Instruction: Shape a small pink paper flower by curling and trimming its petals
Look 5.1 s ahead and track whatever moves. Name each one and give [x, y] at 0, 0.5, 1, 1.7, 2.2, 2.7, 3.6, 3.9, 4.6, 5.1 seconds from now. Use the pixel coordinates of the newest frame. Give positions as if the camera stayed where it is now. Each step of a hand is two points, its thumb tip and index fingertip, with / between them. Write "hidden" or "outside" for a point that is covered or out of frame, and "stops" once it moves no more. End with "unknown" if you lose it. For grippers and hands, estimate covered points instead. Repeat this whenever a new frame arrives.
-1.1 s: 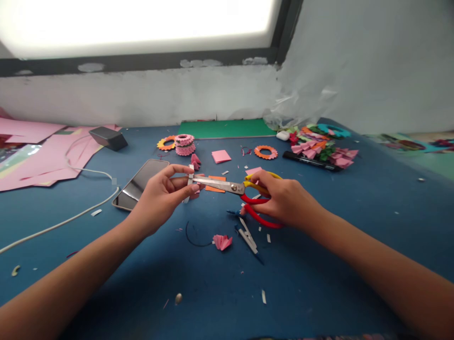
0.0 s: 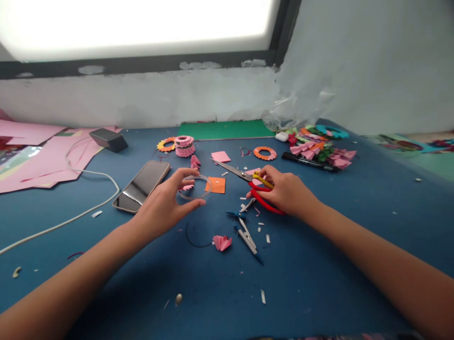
left hand: [204, 200]/[199, 175] [167, 181]/[135, 162] [133, 179]/[131, 169] [136, 198]/[133, 173] [137, 197]/[133, 173] [137, 198]/[134, 173] [137, 197]/[134, 173] [137, 197]/[133, 174] [134, 182]/[131, 171] [127, 172]/[126, 172]

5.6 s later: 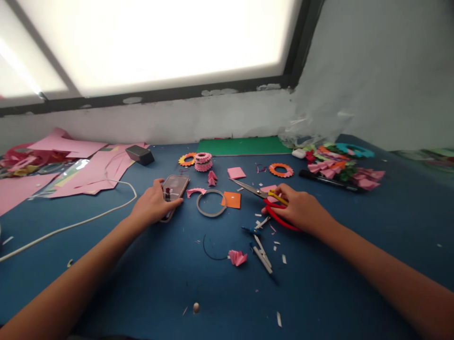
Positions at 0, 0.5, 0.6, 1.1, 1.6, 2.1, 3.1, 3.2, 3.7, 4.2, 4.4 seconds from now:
scissors with red and yellow handles: [264, 195] [267, 196] [267, 196] [270, 195] [270, 194] [270, 193] [268, 195] [268, 196] [265, 198] [260, 204] [258, 209]
thin white tape roll: [211, 203] [211, 203] [211, 203] [211, 203] [209, 199] [200, 209] [195, 200] [198, 197] [207, 208] [232, 236] [234, 231]
left hand: [182, 197]/[165, 181] [187, 191]/[164, 178] [186, 184]/[169, 173] [210, 185]/[208, 174] [223, 210]/[230, 210] [210, 207]/[216, 209] [208, 210]/[203, 204] [208, 204]/[202, 199] [212, 198]/[209, 193] [232, 227]/[243, 218] [231, 220]/[242, 207]
right hand: [263, 206]/[275, 197] [266, 208]/[278, 197] [267, 207]/[279, 197] [270, 205]/[282, 197] [269, 205]/[282, 197] [270, 203]/[282, 195] [266, 210]/[280, 197] [265, 210]/[280, 198] [262, 212]/[275, 201] [249, 232]/[263, 212] [252, 243]/[260, 219]

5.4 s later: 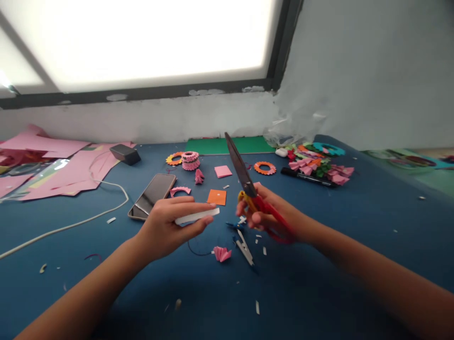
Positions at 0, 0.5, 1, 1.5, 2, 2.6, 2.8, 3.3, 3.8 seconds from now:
scissors with red and yellow handles: [250, 191] [275, 221] [278, 233] [277, 236] [277, 236] [276, 237] stops
thin white tape roll: [197, 216] [196, 216] [199, 227] [200, 231] [201, 231] [201, 231] [201, 232] [201, 233] [198, 234]
left hand: [209, 218]/[216, 209] [211, 221]/[214, 212] [215, 231]/[218, 222] [215, 236]/[220, 229] [215, 234]/[219, 226] [214, 234]/[218, 227] [214, 236]/[219, 227] [216, 236]/[219, 231] [215, 238]/[220, 231]
right hand: [252, 219]/[247, 204] [296, 245]/[282, 227] [300, 259]/[284, 238] [307, 268]/[286, 237] [306, 280]/[288, 235] [300, 274]/[288, 235] [298, 272]/[288, 235] [299, 272]/[289, 238] [304, 277]/[285, 238]

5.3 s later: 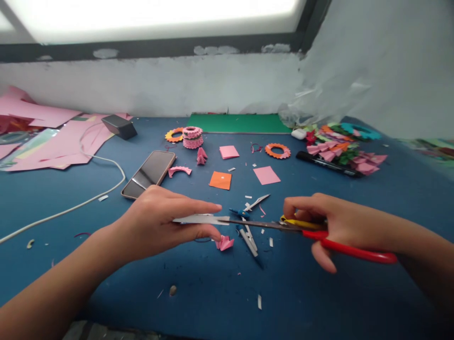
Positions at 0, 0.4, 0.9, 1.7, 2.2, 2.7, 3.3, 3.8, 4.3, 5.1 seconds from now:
scissors with red and yellow handles: [295, 229] [290, 209] [283, 201] [284, 196] [280, 201] [279, 199] [276, 202] [275, 203] [275, 199] [271, 183]
thin white tape roll: [201, 220] [186, 197] [204, 185] [218, 182] [217, 194] [215, 192] [215, 195] [215, 195] [215, 194] [204, 194]
left hand: [216, 236]/[220, 211] [193, 193]/[204, 192] [197, 186]/[207, 168] [215, 209]/[215, 166] [215, 219]/[225, 183] [215, 216]/[226, 182] [216, 217]/[229, 185] [217, 219]/[229, 187] [218, 217]/[230, 210] [204, 188]/[208, 170]
right hand: [311, 269]/[305, 228] [305, 239]/[299, 216] [284, 235]/[288, 206] [277, 227]/[289, 190] [276, 234]/[281, 192] [277, 232]/[283, 191] [271, 224]/[278, 195] [274, 219]/[278, 197] [270, 217]/[284, 193] [284, 192]/[284, 181]

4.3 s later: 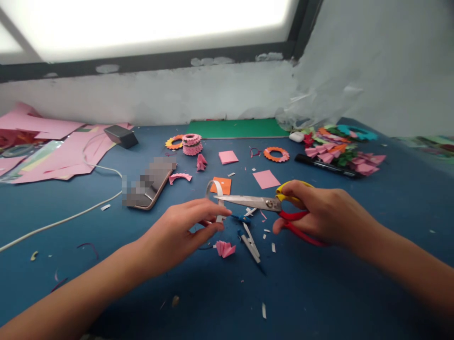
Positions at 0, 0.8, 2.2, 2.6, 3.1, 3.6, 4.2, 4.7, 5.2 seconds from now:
scissors with red and yellow handles: [275, 204] [270, 187] [275, 189] stops
thin white tape roll: [215, 201] [204, 202] stops
small piece of tape: hidden hidden [236, 223] [231, 228] [233, 233] [223, 250] [232, 225] [239, 206] [239, 216]
left hand: [218, 225]/[230, 217] [204, 196]/[207, 178] [227, 237]/[238, 200] [225, 228]/[228, 235] [232, 232]/[232, 237] [221, 212]/[226, 192] [221, 227]/[231, 200] [232, 238]/[240, 204] [225, 229]/[238, 203]
right hand: [270, 223]/[283, 197] [283, 196]/[283, 185] [238, 227]/[241, 235] [234, 234]/[237, 241] [235, 237]/[237, 246] [226, 259]/[237, 264] [214, 257]/[229, 262] [244, 208]/[239, 208] [242, 213]/[247, 222]

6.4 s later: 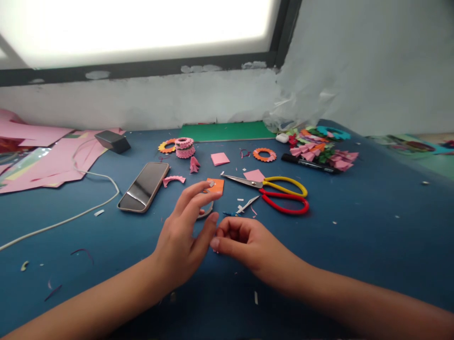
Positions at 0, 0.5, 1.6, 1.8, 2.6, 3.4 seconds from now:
scissors with red and yellow handles: [259, 186] [259, 186] [259, 186] [256, 185] [256, 179] [247, 192]
left hand: [211, 214]/[222, 195] [211, 216]/[221, 196] [204, 215]/[216, 204] [203, 216]/[216, 208] [200, 199]/[208, 192] [202, 198]/[199, 182]
right hand: [205, 243]/[222, 246] [208, 241]/[233, 238] [270, 195]/[273, 187] [267, 193]/[269, 186] [258, 197]/[263, 175] [249, 211]/[254, 188]

